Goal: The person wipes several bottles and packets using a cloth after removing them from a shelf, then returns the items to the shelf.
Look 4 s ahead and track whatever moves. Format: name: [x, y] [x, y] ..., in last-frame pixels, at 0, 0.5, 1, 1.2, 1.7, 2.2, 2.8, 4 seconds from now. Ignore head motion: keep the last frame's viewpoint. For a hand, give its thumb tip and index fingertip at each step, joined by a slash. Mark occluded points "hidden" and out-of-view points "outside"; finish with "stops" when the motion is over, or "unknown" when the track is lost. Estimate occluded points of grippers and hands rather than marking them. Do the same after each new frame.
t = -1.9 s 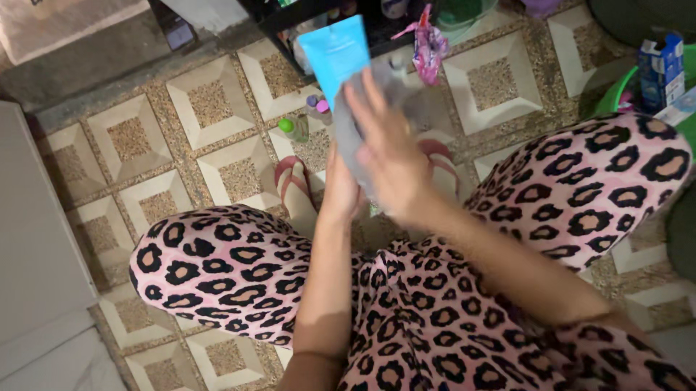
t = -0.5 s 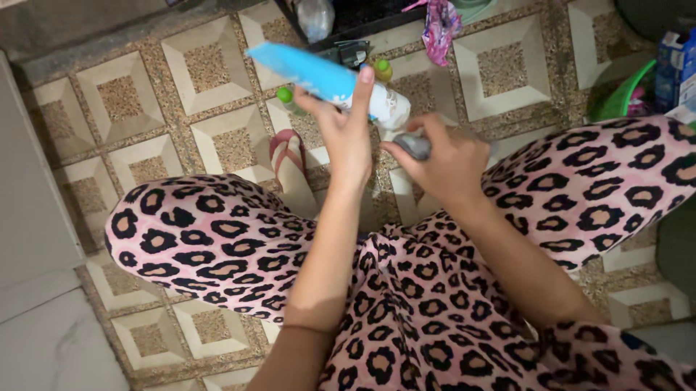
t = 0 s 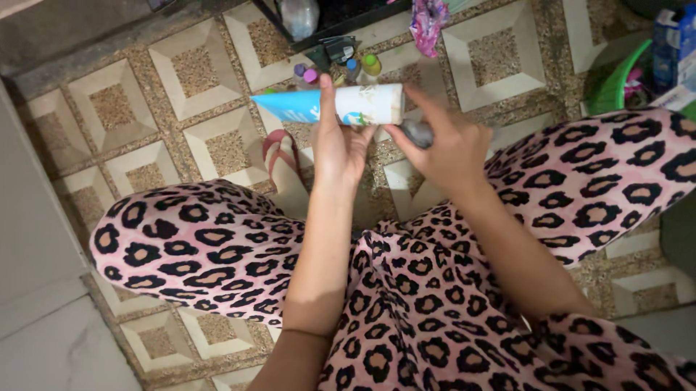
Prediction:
blue and white squeeze tube: [329, 105] [339, 100] [342, 83] [343, 79] [326, 64] [333, 54] [339, 76] [349, 73]
grey and mauve cloth: [422, 134] [437, 123] [440, 137] [438, 134] [458, 116] [473, 76] [479, 90] [470, 114]
left hand: [323, 83]/[340, 83] [343, 79]/[349, 78] [382, 81]/[328, 52] [381, 79]/[330, 48] [358, 65]/[327, 39] [368, 86]/[367, 32] [373, 108]/[354, 50] [359, 67]/[353, 59]
right hand: [387, 127]/[411, 84] [406, 129]/[414, 81] [416, 124]/[422, 101] [419, 114]/[423, 93] [436, 110]/[443, 84] [454, 73]/[449, 61] [467, 73]/[461, 65] [487, 53]/[491, 32]

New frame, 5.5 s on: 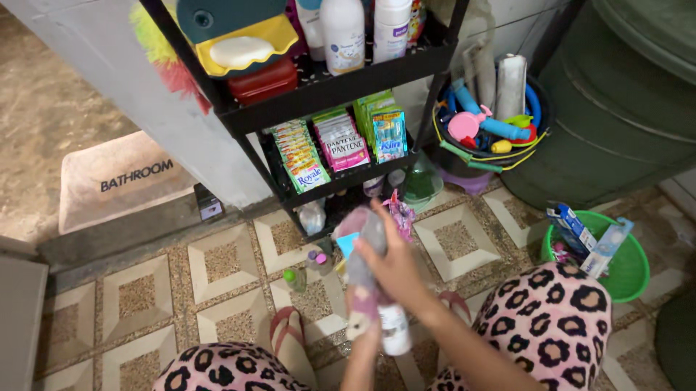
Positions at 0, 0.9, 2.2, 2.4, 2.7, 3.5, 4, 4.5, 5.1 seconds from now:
blue and white squeeze tube: [372, 291] [395, 302] [401, 341] [418, 360] [397, 311] [398, 329] [434, 336] [408, 311] [384, 307]
grey and mauve cloth: [363, 258] [430, 240] [406, 322] [430, 313] [448, 287] [419, 314] [470, 313] [407, 338] [392, 341]
left hand: [371, 285]/[376, 274] [377, 280]/[388, 274] [407, 332]/[400, 302] [420, 343]/[412, 317] [381, 305]/[388, 296] [379, 311]/[404, 320] [439, 356]/[423, 329] [411, 337]/[402, 312] [377, 322]/[388, 309]
right hand: [363, 239]/[381, 204] [461, 221]/[444, 226] [396, 294]/[401, 261] [443, 257]/[438, 268] [448, 259]/[433, 267] [449, 272]/[421, 274] [476, 274]/[449, 277] [415, 299]/[424, 270] [393, 351]/[403, 315]

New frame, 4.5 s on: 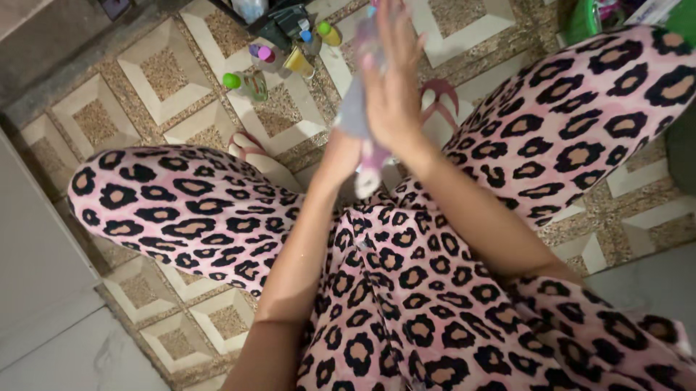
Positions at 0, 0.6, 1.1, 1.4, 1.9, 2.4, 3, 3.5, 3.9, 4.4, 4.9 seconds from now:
blue and white squeeze tube: [368, 76] [338, 76] [358, 93] [313, 68] [361, 62] [323, 55] [327, 36] [280, 85] [303, 66] [276, 93] [303, 101]
grey and mauve cloth: [360, 109] [342, 114] [356, 8] [360, 59] outside [306, 123] [344, 98] [373, 58] [314, 86] [318, 118] [340, 119]
left hand: [370, 108]/[362, 79] [329, 96]/[346, 78] [334, 90]/[370, 94] [297, 82]/[331, 70] [341, 75]/[347, 59] [331, 80]/[322, 58] [307, 76]/[309, 43] [279, 82]/[283, 55] [294, 78]/[321, 56] [248, 99]/[277, 67] [277, 92]/[310, 81]
right hand: [369, 55]/[384, 5] [343, 126]/[355, 80] outside [371, 34]/[360, 37] outside [310, 98]/[317, 36] [339, 56]/[346, 60] [367, 40]/[373, 49] [304, 84]/[312, 26] [312, 122]/[318, 83] outside

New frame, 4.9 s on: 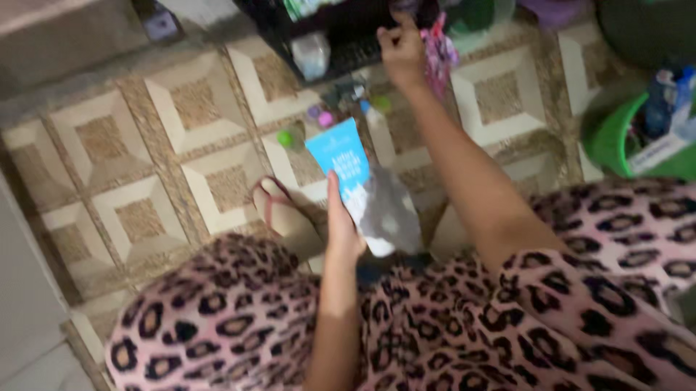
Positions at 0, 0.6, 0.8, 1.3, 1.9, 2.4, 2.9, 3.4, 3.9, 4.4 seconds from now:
blue and white squeeze tube: [353, 187] [342, 174] [344, 185] [343, 179] [342, 184] [373, 198] [378, 213] [373, 213] [372, 212] [447, 142]
grey and mauve cloth: [389, 212] [383, 196] [382, 203] [382, 198] [380, 179] hidden hidden hidden hidden [361, 154]
pink pump shampoo bottle: hidden hidden [335, 57] [356, 43] [446, 121] [446, 179] [420, 201] [407, 190] [392, 204] [333, 184]
left hand: [330, 174]/[363, 167] [318, 173]/[349, 164] [319, 175]/[350, 168] [318, 174]/[348, 164] [322, 168]/[341, 154] [354, 181]/[373, 170] [406, 191]/[390, 158] [379, 184]/[384, 166] [388, 196]/[393, 169] [320, 178]/[322, 155]
right hand: [384, 27]/[397, 18] [360, 10]/outside [343, 24]/[349, 10] [368, 43]/[361, 22] [451, 140]/[430, 102] [485, 187]/[407, 147] [444, 193]/[413, 171] [396, 218]/[424, 173] [423, 182]/[423, 144] [470, 129]/[477, 129]

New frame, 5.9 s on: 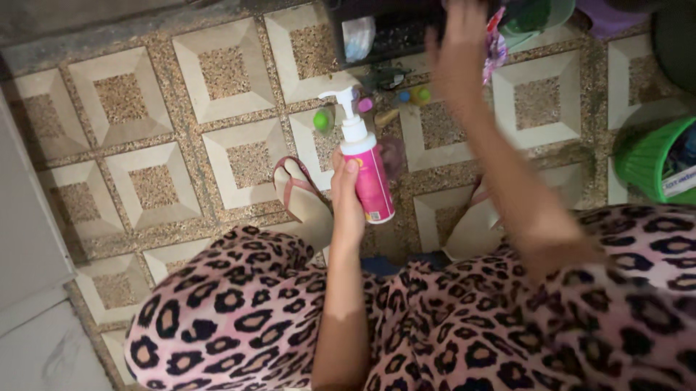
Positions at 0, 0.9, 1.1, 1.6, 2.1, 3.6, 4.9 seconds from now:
grey and mauve cloth: [389, 157] [455, 151] [472, 160] [494, 179] [552, 167] [462, 178] [456, 201]
pink pump shampoo bottle: [367, 174] [434, 171] [445, 191] [439, 194] [441, 205] [450, 185] [464, 193]
left hand: [350, 160]/[366, 145] [428, 186]/[422, 152] [438, 187]/[442, 171] [421, 168]/[450, 175] [432, 183]/[425, 156] [439, 189]/[423, 121] [453, 187]/[430, 143]
right hand: [427, 60]/[438, 37] [464, 158]/[463, 133] [476, 136]/[446, 134] [461, 206]/[462, 161] [432, 146]/[426, 96] [455, 187]/[467, 142] [465, 186]/[468, 168]

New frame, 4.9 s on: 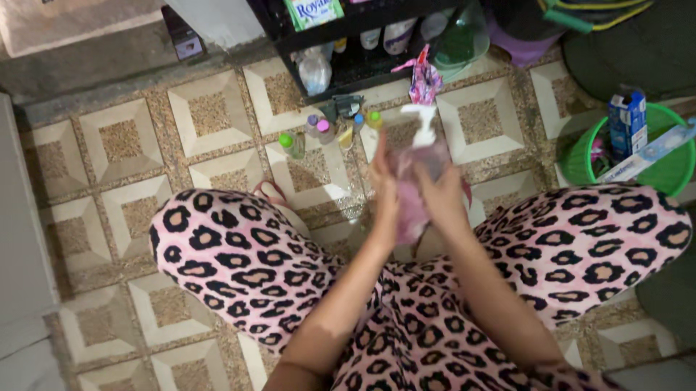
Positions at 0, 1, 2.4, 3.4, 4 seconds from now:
grey and mauve cloth: [415, 187] [432, 198] [410, 209] [410, 169] [398, 187]
pink pump shampoo bottle: [415, 174] [404, 154] [399, 164] [413, 166] [406, 160]
left hand: [396, 158]/[380, 132] [363, 113]/[383, 125] [393, 125]/[405, 110] [379, 166]/[369, 145] [329, 142]/[367, 114]
right hand: [419, 171]/[422, 159] [431, 154]/[408, 154] [409, 168]/[397, 164] [426, 149]/[417, 142] [398, 189]/[391, 182]

